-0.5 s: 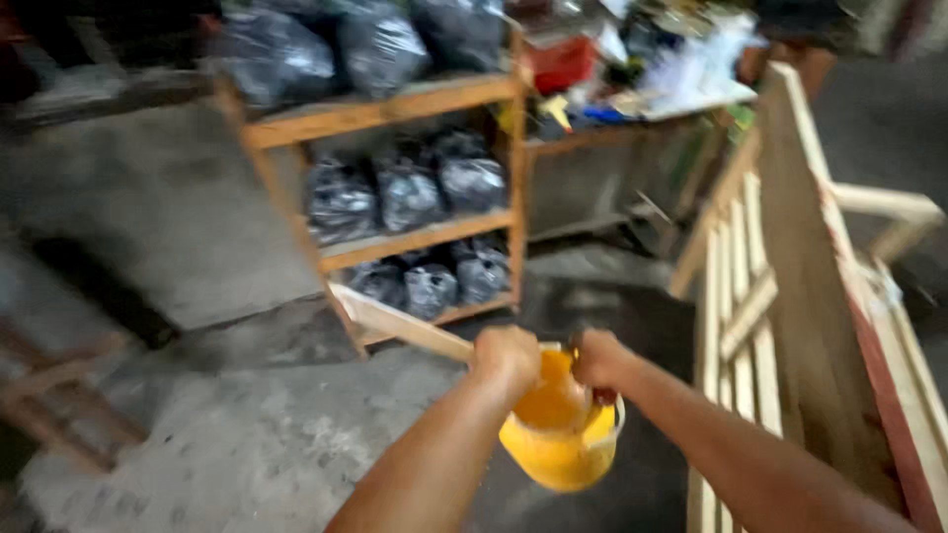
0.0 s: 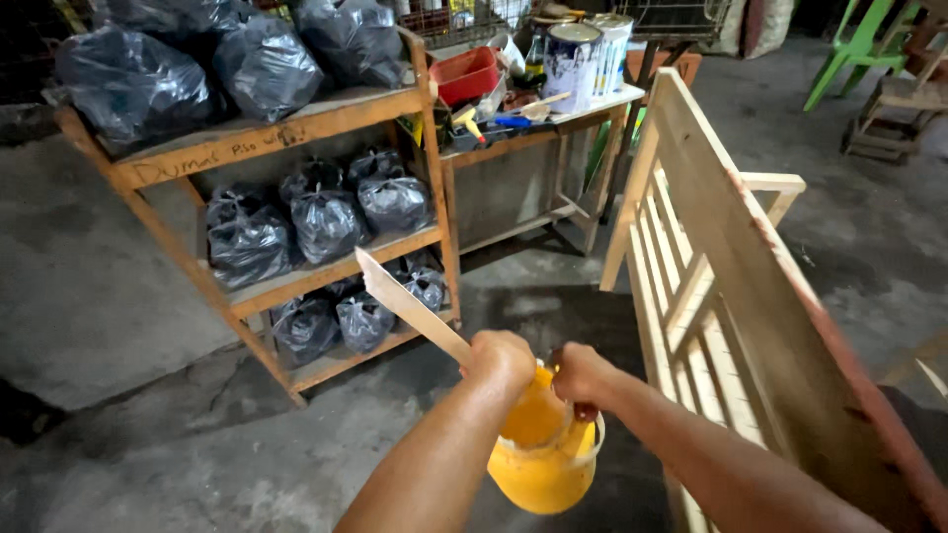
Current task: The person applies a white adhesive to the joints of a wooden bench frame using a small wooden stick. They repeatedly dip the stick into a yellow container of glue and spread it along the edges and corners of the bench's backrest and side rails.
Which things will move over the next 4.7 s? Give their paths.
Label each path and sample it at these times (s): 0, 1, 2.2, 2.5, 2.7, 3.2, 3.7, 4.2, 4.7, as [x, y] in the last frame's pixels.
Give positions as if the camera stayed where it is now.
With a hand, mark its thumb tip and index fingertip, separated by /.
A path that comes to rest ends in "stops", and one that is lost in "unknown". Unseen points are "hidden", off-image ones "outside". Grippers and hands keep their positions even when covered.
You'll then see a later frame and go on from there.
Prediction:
yellow glue container: [544, 447] [648, 470] [680, 388] [678, 354] [657, 330] [666, 297] [672, 276] [676, 265] [670, 297]
flat wooden stick: [437, 329] [576, 323] [637, 269] [644, 269] [654, 287] [662, 285] [677, 252] [691, 204] [677, 233]
left hand: [508, 385]/[506, 375] [637, 389]/[633, 383] [695, 339]/[692, 337] [688, 334]/[696, 326] [674, 335]/[687, 334] [662, 338]/[668, 336] [696, 307]/[698, 307] [699, 243]/[707, 249] [688, 266]/[691, 273]
right hand: [564, 389]/[552, 375] [679, 421]/[669, 396] [737, 385]/[734, 361] [734, 353]/[733, 331] [719, 334]/[728, 322] [704, 316]/[725, 303] [726, 297]/[747, 286] [731, 321]/[770, 324] [720, 357]/[748, 363]

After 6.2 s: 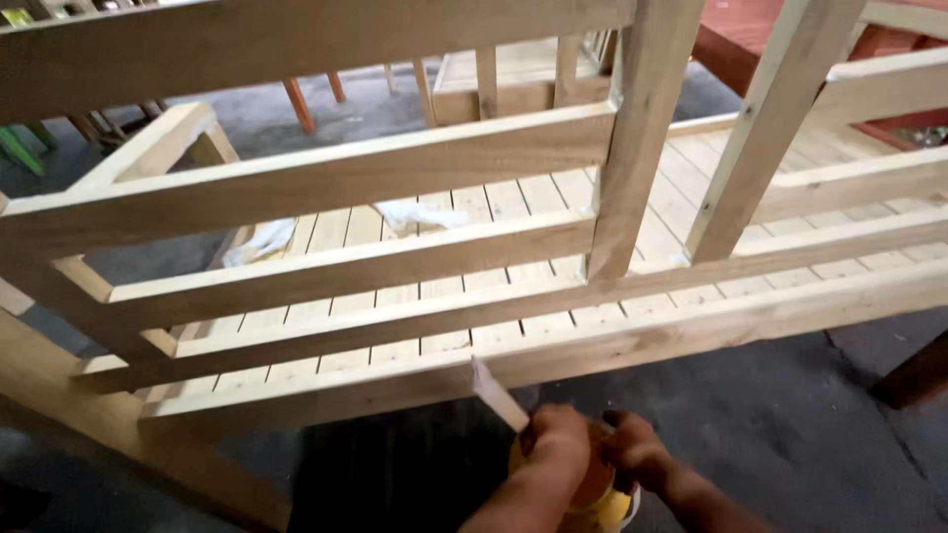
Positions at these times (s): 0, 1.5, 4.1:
yellow glue container: [595, 486] [575, 467] hidden
flat wooden stick: [510, 410] [406, 456] hidden
left hand: [568, 451]/[563, 439] [500, 436]/[507, 429] unknown
right hand: [600, 448]/[597, 414] [634, 419]/[614, 406] outside

